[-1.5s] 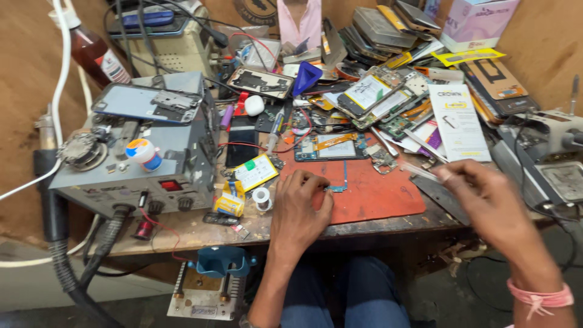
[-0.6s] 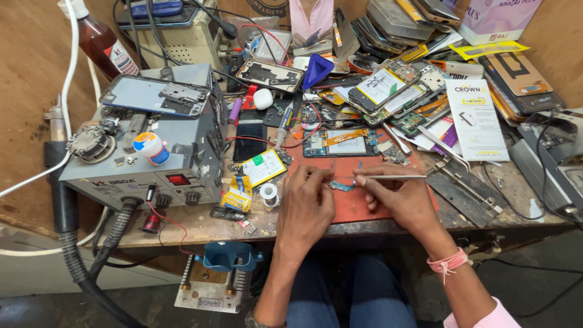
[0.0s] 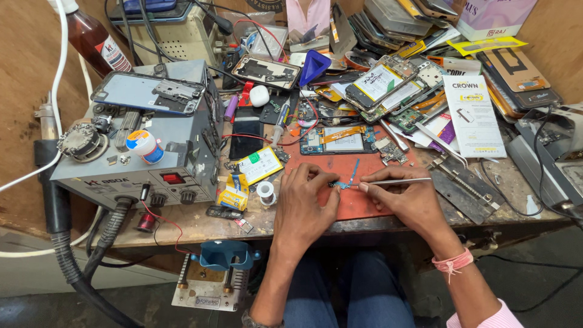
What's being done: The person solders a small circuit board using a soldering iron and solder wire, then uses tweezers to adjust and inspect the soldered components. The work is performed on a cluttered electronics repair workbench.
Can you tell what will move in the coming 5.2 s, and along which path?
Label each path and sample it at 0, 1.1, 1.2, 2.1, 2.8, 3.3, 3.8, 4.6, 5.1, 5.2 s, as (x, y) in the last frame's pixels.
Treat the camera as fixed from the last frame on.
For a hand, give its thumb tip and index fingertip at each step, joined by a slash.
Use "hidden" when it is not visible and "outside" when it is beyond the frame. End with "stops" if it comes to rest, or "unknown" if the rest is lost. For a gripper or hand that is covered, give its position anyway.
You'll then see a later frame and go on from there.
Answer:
slim pointed silver tweezers: (392, 182) (389, 180) (393, 181) (389, 180) (387, 180) (387, 178) (390, 175) (389, 182) (363, 174) (359, 183)
left hand: (336, 191)/(335, 178) (336, 190)/(334, 183) (336, 190)/(334, 183) (335, 189)/(335, 180) (335, 188)/(335, 179) (335, 188)/(335, 180) (336, 189)/(336, 181) (322, 187)/(328, 171) (320, 180)/(325, 171) (320, 182)/(324, 171)
right hand: (365, 186)/(363, 181) (366, 180)/(365, 179) (367, 180)/(366, 178) (365, 184)/(363, 181) (362, 187)/(360, 181) (362, 185)/(360, 182) (361, 181)/(361, 180) (379, 167)/(370, 182) (370, 181)/(360, 167) (364, 185)/(358, 175)

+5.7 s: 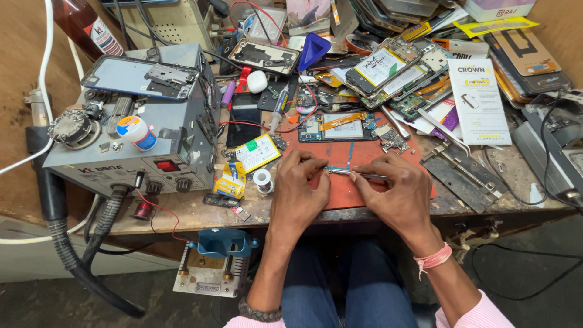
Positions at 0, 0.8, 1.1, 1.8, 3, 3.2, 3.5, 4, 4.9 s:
small blue circuit board with flex strip: (337, 170) (338, 170) (338, 170) (340, 170) (338, 173) (337, 174) (344, 176) (350, 177) (351, 177)
slim pointed silver tweezers: (362, 174) (360, 174) (363, 173) (364, 171) (359, 156) stops
flat wide metal blade tool: (395, 124) (395, 124) (395, 124) (395, 124) (395, 124) (391, 117) (421, 125) (370, 121) (398, 141)
left hand: (325, 172)/(324, 161) (326, 173)/(326, 164) (326, 172)/(327, 162) (333, 172)/(332, 158) (326, 178)/(327, 163) (329, 180)/(324, 173) (340, 186)/(329, 178) (342, 190)/(344, 165) (349, 188)/(340, 161)
right hand: (355, 174)/(360, 168) (356, 175)/(363, 172) (359, 169)/(367, 168) (359, 170)/(362, 165) (401, 125)/(405, 123) (398, 126)/(403, 123) (419, 126)/(424, 129) (384, 139)/(373, 158) (372, 157)/(369, 154)

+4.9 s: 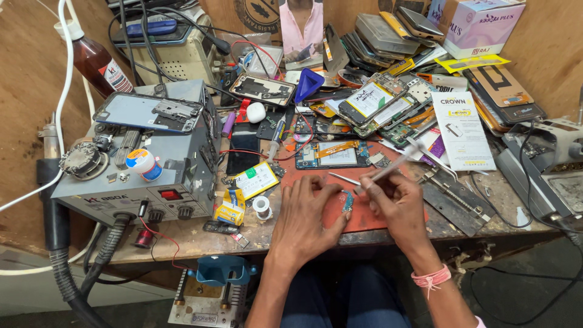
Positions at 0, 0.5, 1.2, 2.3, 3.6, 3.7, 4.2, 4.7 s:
flat wide metal blade tool: (390, 168) (381, 179) (374, 175) (375, 179) (370, 172) stops
left hand: (347, 213)/(337, 187) (333, 204)/(333, 187) stops
right hand: (367, 182)/(364, 179) (358, 189)/(358, 193) (351, 186)/(355, 193) (350, 185)/(351, 185) (350, 188)/(352, 188) stops

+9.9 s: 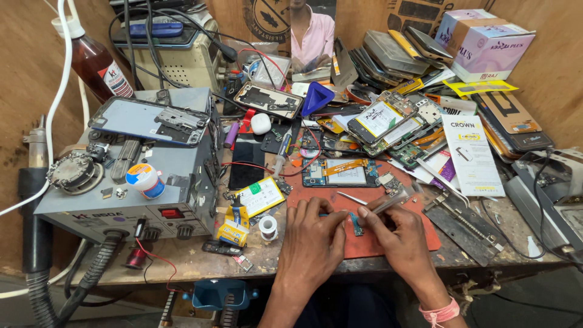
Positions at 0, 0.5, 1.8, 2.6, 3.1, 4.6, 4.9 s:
small blue circuit board with flex strip: (356, 225) (356, 224) (357, 223) (350, 208) stops
flat wide metal blade tool: (387, 204) (386, 204) (386, 202) (394, 209) (392, 211) (371, 180) (374, 184)
left hand: (342, 227)/(345, 213) (341, 226)/(346, 212) (350, 232)/(345, 214) (349, 222)/(340, 199) (351, 218)/(337, 195) (333, 216)/(339, 200) (332, 215)/(339, 200)
right hand: (364, 213)/(364, 217) (362, 213)/(362, 219) (364, 212)/(363, 220) (363, 207)/(361, 201) (361, 210)/(360, 203) (353, 199)/(362, 202) (352, 201)/(358, 200)

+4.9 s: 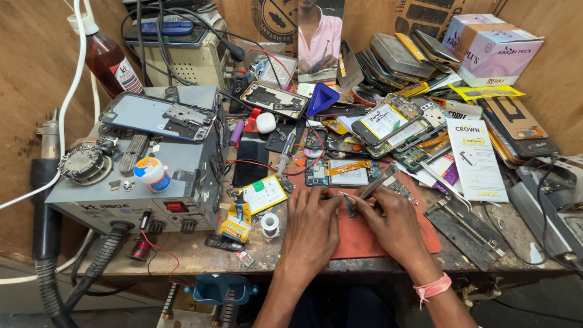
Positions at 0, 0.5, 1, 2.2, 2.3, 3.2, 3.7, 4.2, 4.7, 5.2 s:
flat wide metal blade tool: (375, 185) (377, 186) (378, 190) (377, 190) (377, 189) (380, 192) (379, 190) (378, 190) (377, 198) (376, 190)

